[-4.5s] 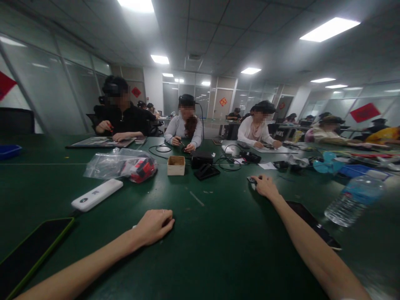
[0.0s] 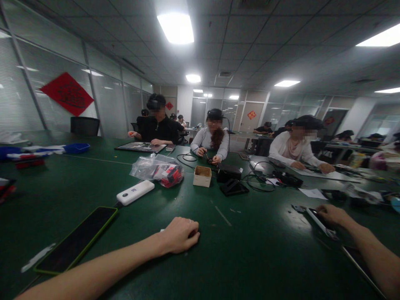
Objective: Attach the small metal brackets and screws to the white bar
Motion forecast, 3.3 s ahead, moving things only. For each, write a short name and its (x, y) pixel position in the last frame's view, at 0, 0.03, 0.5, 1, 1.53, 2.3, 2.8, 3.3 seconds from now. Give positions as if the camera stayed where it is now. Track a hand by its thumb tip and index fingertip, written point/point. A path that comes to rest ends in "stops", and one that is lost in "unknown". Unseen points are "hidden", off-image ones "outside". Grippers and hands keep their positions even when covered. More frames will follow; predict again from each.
white bar with black strip: (319, 223) (319, 223) (319, 223) (322, 223) (319, 222) (317, 213) stops
right hand: (322, 211)/(319, 213) (322, 212)/(319, 214) (322, 212)/(320, 214) (332, 216)/(333, 220) (305, 212)/(303, 212) (310, 212)/(321, 221) (315, 216)/(324, 216) (316, 215)/(321, 212)

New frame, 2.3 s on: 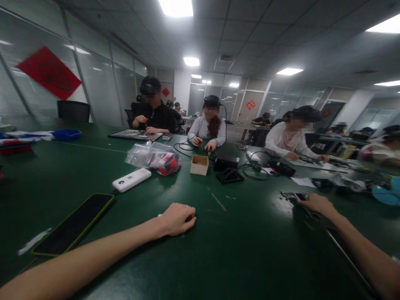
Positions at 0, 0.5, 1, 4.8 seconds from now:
right hand: (298, 198)/(307, 206) (302, 201)/(310, 202) (303, 201)/(308, 198) (295, 196)/(296, 194)

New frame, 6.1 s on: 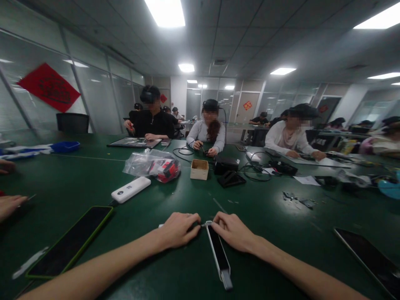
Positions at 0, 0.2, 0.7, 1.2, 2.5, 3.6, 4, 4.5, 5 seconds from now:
white bar with black strip: (217, 251) (211, 253) stops
bunch of small screws and clips: (295, 199) (295, 199) (295, 199) (295, 199) (295, 199) (284, 193) (275, 199) (259, 209) (235, 224)
flat metal bracket: (308, 204) (308, 204) (308, 204) (308, 204) (308, 204) hidden hidden hidden (231, 223)
right hand: (211, 224)/(214, 228) (217, 225)/(215, 229) (214, 227)/(212, 227) (215, 232)/(208, 228) (247, 194)/(247, 182) (281, 191)/(283, 186) (274, 196)/(271, 192) (244, 215)/(240, 208) (233, 223)/(227, 216)

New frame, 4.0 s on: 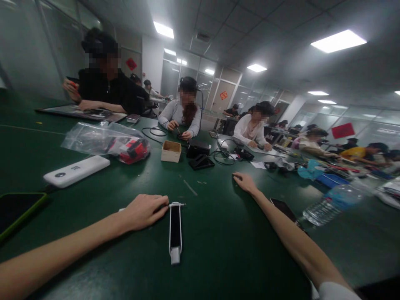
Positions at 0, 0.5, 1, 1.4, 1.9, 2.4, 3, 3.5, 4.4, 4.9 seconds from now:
bunch of small screws and clips: (236, 180) (223, 189) (202, 203) (209, 206) stops
flat metal bracket: hidden hidden (198, 202) (201, 201) (201, 200) (201, 201) (201, 201) (200, 200) (224, 200) (224, 200)
small metal bracket: hidden hidden hidden (212, 203) (215, 202) (225, 199) hidden hidden (230, 193) (230, 193)
right hand: (235, 178)/(233, 175) (210, 194)/(207, 188) (200, 202)/(195, 197) (211, 200)/(204, 197) (212, 202)/(205, 198) (220, 196)/(213, 192) (220, 196)/(215, 192) (210, 202)/(204, 200) (230, 189)/(230, 191) (229, 192)/(228, 194)

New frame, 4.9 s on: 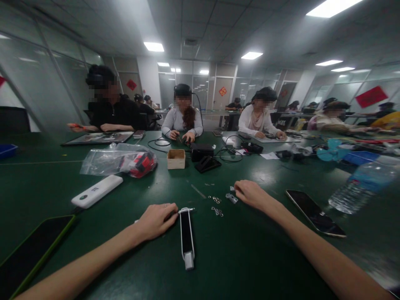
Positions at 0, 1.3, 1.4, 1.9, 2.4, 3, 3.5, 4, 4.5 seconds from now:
right hand: (237, 190)/(236, 193) (228, 196)/(227, 197) (224, 200)/(223, 201) (222, 213)/(219, 213) (213, 207)/(214, 211) (198, 210)/(194, 210) (199, 212)/(196, 212) (197, 213)/(197, 212) (194, 215)/(192, 212)

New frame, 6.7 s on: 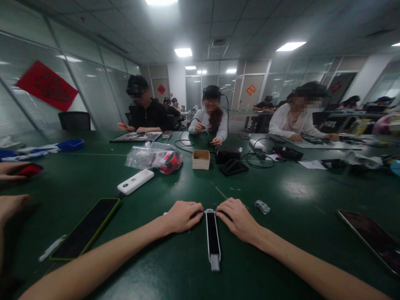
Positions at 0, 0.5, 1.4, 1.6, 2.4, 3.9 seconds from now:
right hand: (218, 213)/(216, 214) (219, 216)/(216, 213) (254, 224)/(250, 220) (256, 227)/(253, 226) (219, 222)/(221, 221) (222, 214)/(221, 215)

